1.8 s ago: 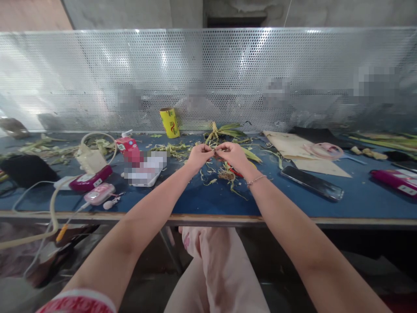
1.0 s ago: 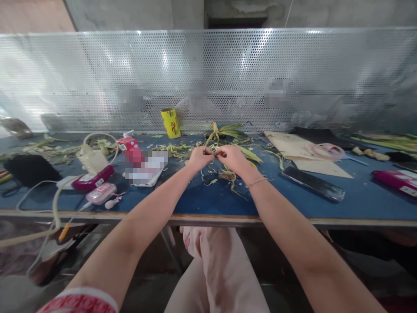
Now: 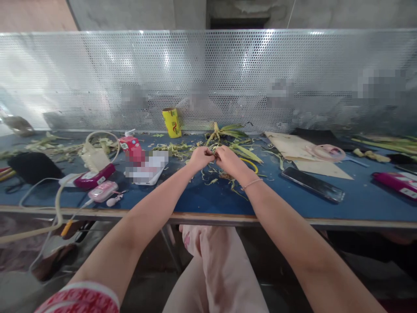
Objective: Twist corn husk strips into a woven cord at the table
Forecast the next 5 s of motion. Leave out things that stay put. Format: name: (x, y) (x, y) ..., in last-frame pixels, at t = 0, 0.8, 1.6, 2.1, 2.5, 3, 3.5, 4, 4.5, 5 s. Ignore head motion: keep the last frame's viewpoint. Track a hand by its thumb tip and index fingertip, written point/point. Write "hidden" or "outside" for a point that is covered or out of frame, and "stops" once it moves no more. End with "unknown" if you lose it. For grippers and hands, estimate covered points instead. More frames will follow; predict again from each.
left hand: (214, 158)/(211, 157) (215, 156)/(211, 156) (216, 155)/(212, 155) (218, 156)/(213, 156) (218, 157)/(213, 156) (217, 156)/(212, 156) (218, 151)/(213, 151) (218, 148)/(212, 150) stops
right hand: (219, 158)/(214, 157) (216, 157)/(219, 159) (215, 157)/(220, 158) (215, 158)/(220, 158) (217, 158)/(220, 158) (221, 156)/(223, 157) (218, 150)/(222, 153) (215, 153)/(219, 155) (216, 148)/(219, 149) (215, 146)/(219, 149)

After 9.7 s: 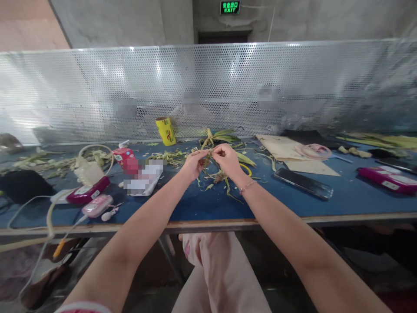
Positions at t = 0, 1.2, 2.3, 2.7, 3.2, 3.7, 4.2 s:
left hand: (208, 151)/(208, 152) (209, 156)/(207, 155) (209, 150)/(207, 153) (196, 141)/(200, 151) (205, 150)/(202, 151) (204, 153)/(203, 156) (203, 155)/(199, 157)

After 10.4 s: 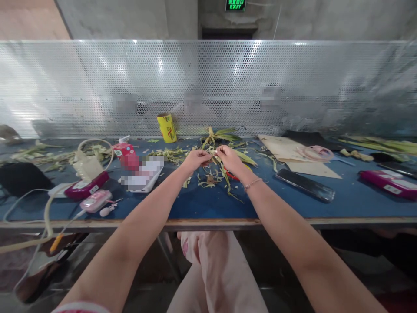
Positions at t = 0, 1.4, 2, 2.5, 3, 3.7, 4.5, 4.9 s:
left hand: (214, 155)/(210, 158) (206, 153)/(202, 153) (207, 155)/(204, 154) (209, 155)/(204, 154) stops
right hand: (217, 151)/(216, 154) (221, 167)/(222, 171) (224, 172)/(222, 174) (216, 159)/(218, 155) (215, 157)/(215, 153) (215, 158)/(216, 156) stops

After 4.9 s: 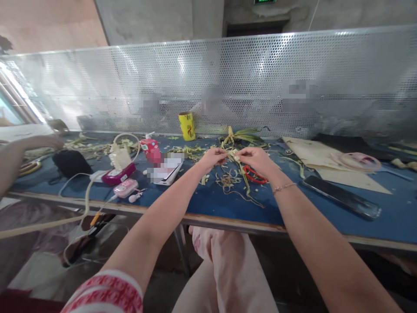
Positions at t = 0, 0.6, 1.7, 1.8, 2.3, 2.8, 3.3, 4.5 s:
left hand: (230, 154)/(226, 155) (229, 153)/(228, 153) (230, 149)/(229, 152) (231, 150)/(229, 152) (233, 152)/(231, 153) (231, 148)/(228, 150) (224, 145)/(221, 146) (223, 143)/(219, 145)

